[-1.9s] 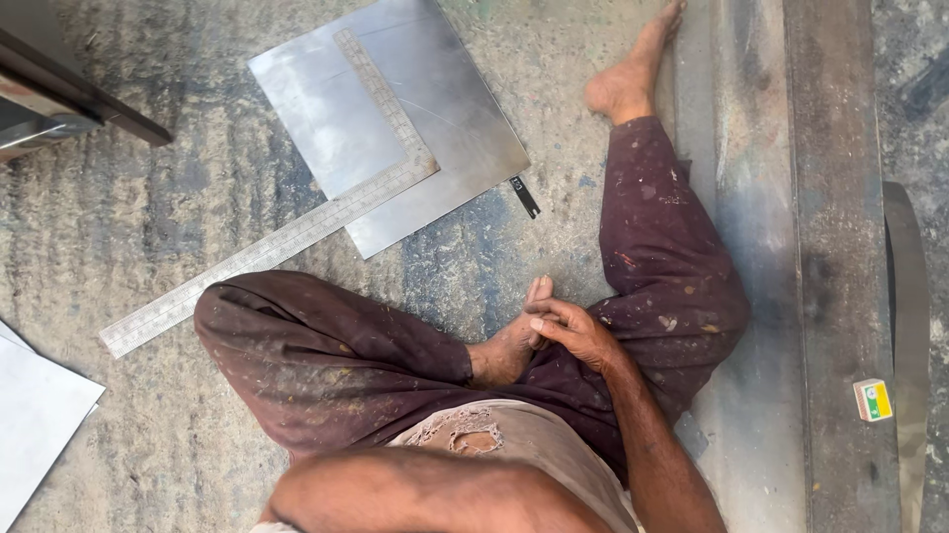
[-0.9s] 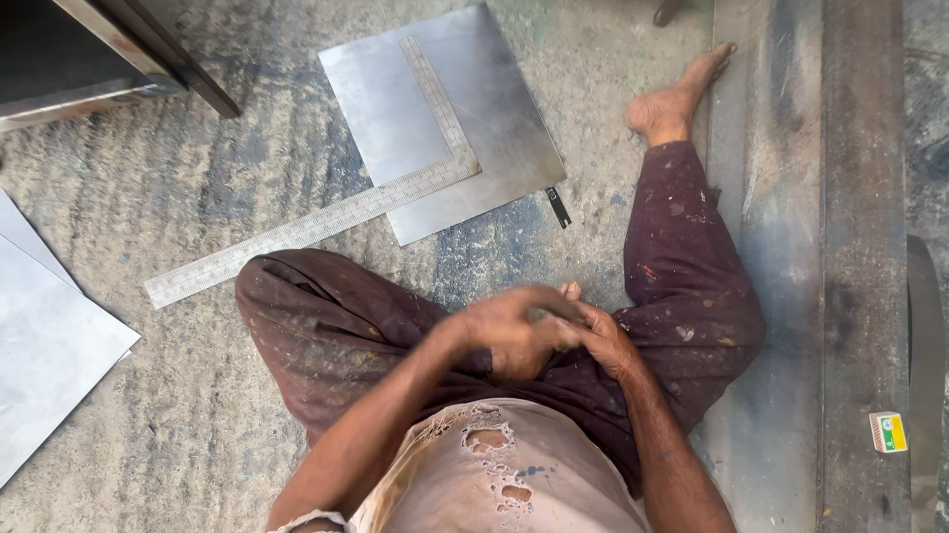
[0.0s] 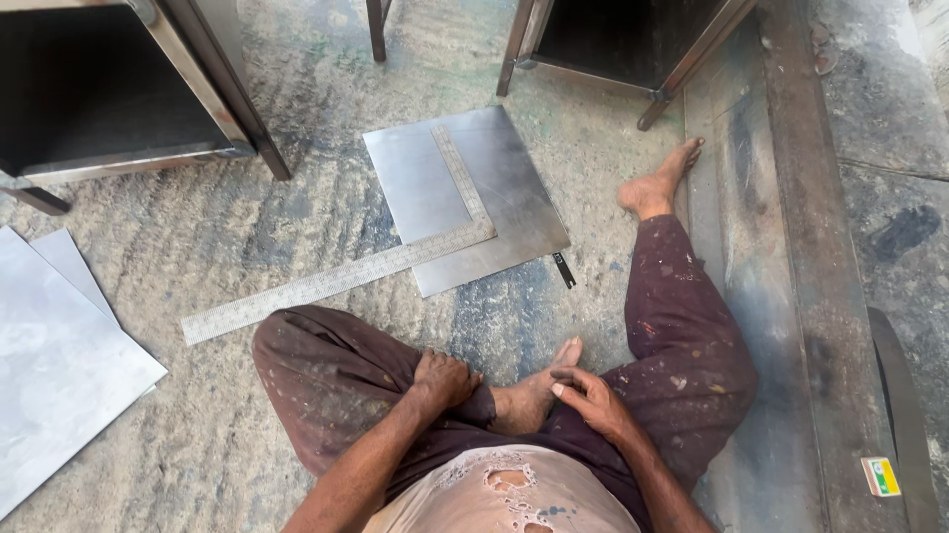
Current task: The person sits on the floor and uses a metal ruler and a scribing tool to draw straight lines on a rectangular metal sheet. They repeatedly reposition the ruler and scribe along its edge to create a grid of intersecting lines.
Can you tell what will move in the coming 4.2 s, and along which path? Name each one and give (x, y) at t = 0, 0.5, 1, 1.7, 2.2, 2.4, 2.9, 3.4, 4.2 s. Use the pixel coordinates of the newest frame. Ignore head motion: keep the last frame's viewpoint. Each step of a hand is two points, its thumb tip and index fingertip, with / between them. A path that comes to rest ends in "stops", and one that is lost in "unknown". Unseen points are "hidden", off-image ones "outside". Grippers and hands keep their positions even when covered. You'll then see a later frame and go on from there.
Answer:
steel L-shaped square ruler: (389, 262) (389, 262) (392, 258) (395, 260) (393, 260) (393, 261) (390, 265) (347, 275) (313, 284)
black forked scribing blade: (564, 269) (564, 269) (564, 269) (564, 269) (564, 269) (564, 269) (562, 267) (571, 284) (527, 342)
left hand: (484, 375)/(458, 379) (476, 337)/(469, 339) (393, 251)/(382, 227) (397, 254)/(393, 224) (400, 254)/(389, 219) (401, 253)/(390, 222) (398, 249)/(405, 228) (371, 260)/(365, 232) (328, 267)/(322, 239)
right hand: (555, 386)/(551, 371) (555, 365)/(555, 353) (531, 329)/(532, 314) (526, 322)/(526, 309) (527, 327)/(526, 311) (530, 317)/(529, 305) (562, 248)/(575, 241) (562, 267)/(567, 264) (511, 308)/(514, 304)

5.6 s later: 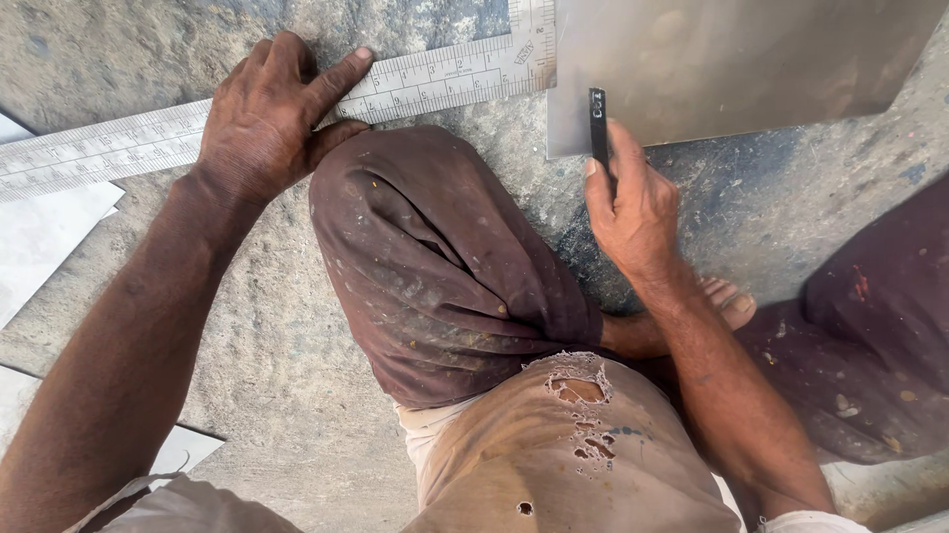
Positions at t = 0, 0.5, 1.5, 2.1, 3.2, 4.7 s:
black forked scribing blade: (599, 130) (579, 115) (558, 122) (560, 108) (596, 140) (558, 114)
right hand: (594, 161)/(611, 120) (576, 149)/(597, 97) (560, 153)/(574, 106) (562, 148)/(577, 94) (598, 146)/(596, 124) (558, 153)/(576, 100)

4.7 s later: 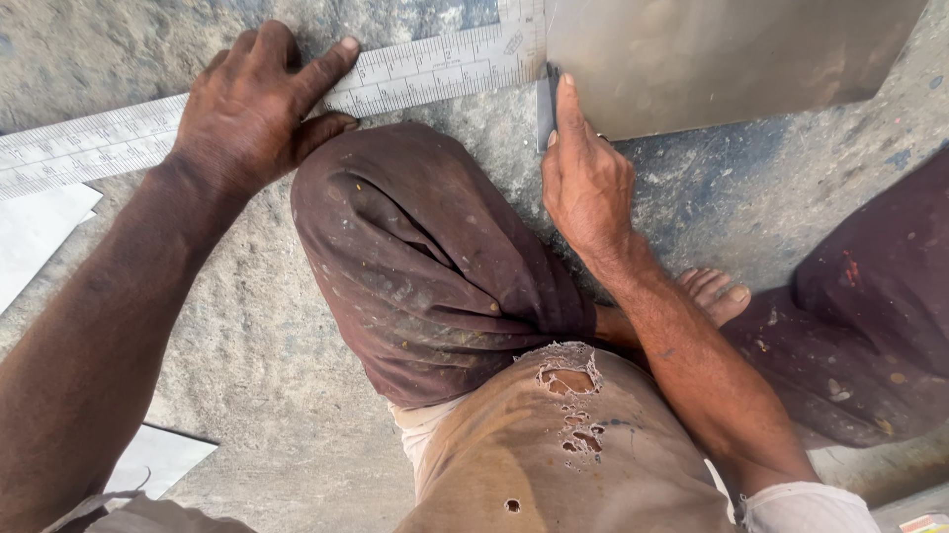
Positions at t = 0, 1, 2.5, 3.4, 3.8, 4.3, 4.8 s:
black forked scribing blade: (553, 101) (589, 97) (549, 141) (599, 165) (598, 160) (602, 125) (584, 100)
left hand: (347, 131)/(354, 52) (347, 131)/(355, 52) (350, 133)/(359, 54) (361, 139)/(369, 59) (363, 132)/(366, 57) (364, 130)/(371, 54) (365, 126)/(372, 44)
right hand: (553, 141)/(572, 86) (603, 122)/(607, 113) (559, 166)/(574, 116) (601, 194)/(618, 145) (599, 191)/(617, 142) (603, 158)/(621, 107) (586, 138)/(603, 81)

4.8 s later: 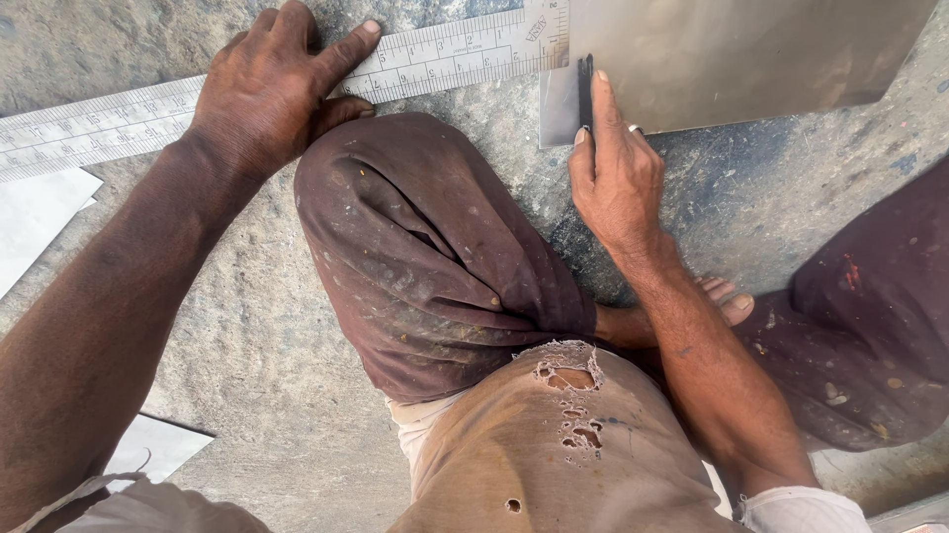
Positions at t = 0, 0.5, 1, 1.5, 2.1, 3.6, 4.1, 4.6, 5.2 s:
steel L-shaped square ruler: (380, 70) (377, 72) (380, 76) (395, 69) (405, 67) (407, 66) (499, 2) outside outside
black forked scribing blade: (586, 96) (582, 130) (592, 193) (626, 171) (633, 161) hidden outside (909, 94) (869, 13)
left hand: (366, 116)/(375, 34) (364, 115)/(384, 39) (367, 122)/(386, 44) (380, 122)/(398, 42) (390, 116)/(406, 34) (394, 111)/(409, 26) (482, 70)/outside (657, 28)/outside outside
right hand: (587, 134)/(606, 77) (584, 160)/(595, 108) (592, 217)/(613, 170) (621, 201)/(652, 153) (628, 187)/(659, 138) (610, 159)/(628, 98) (934, 69)/(944, 61) (886, 110)/(884, 107) (844, 47)/(841, 46)

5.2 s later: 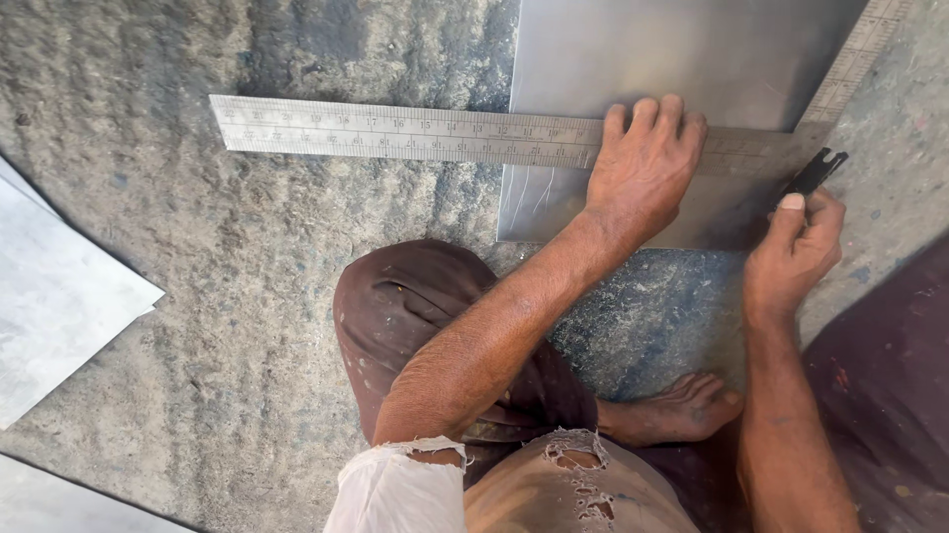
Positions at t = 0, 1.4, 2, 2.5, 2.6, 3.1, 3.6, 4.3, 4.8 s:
steel L-shaped square ruler: (615, 144) (626, 158) (605, 151) (600, 151) (600, 152) (601, 152) (602, 153) (623, 179) (660, 194)
black forked scribing blade: (810, 178) (834, 267) (826, 257) (824, 257) (825, 256) (828, 254) (827, 256) (800, 242) (800, 242)
left hand: (660, 164)/(687, 123) (714, 193)/(746, 135) (703, 158)/(727, 132) (701, 152)/(723, 128) (701, 153)/(723, 129) (702, 152)/(724, 128) (705, 159)/(722, 134) (735, 208)/(749, 163) (751, 220)/(784, 176)
right hand: (793, 202)/(792, 198) (819, 275)/(820, 273) (810, 269)/(806, 274) (810, 268)/(805, 272) (811, 268)/(804, 272) (812, 270)/(804, 273) (812, 273)/(807, 277) (788, 273)/(826, 236) (780, 274)/(824, 236)

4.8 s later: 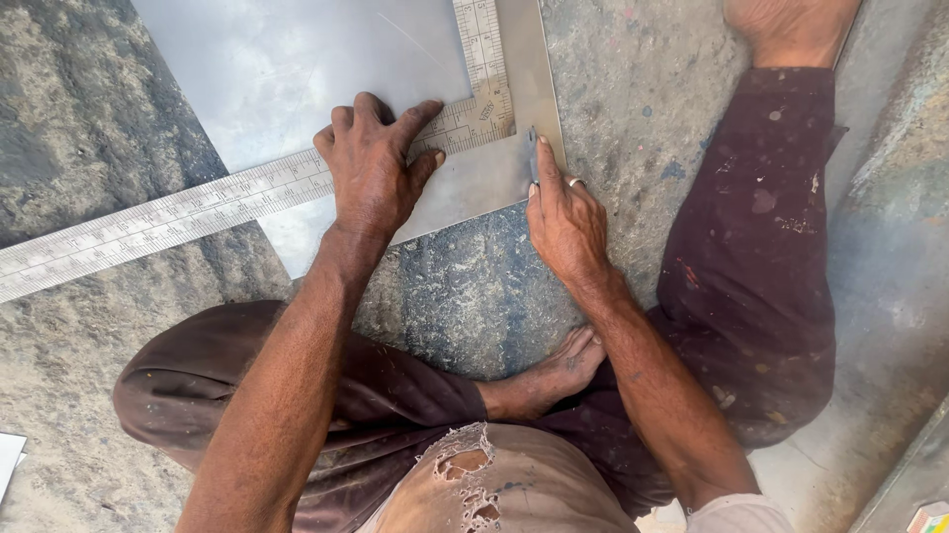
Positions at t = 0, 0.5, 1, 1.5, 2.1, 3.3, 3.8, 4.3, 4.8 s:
steel L-shaped square ruler: (326, 172) (333, 167) (332, 165) (349, 155) (372, 145) (372, 147) (372, 147) (388, 142) (390, 142)
black forked scribing blade: (534, 157) (524, 147) (531, 166) (559, 202) (576, 186) (551, 159) (559, 204) (577, 198) (585, 178)
left hand: (443, 159)/(438, 108) (444, 156)/(437, 106) (444, 152)/(437, 103) (457, 146)/(450, 91) (471, 139)/(465, 84) (469, 137)/(460, 83) (469, 139)/(461, 86) (483, 137)/(479, 81) (482, 136)/(477, 81)
right hand: (536, 193)/(549, 143) (533, 195)/(540, 143) (543, 201)/(546, 150) (560, 230)/(574, 185) (579, 203)/(581, 201) (555, 186)/(565, 139) (566, 224)/(571, 176) (577, 227)/(591, 186) (585, 210)/(601, 167)

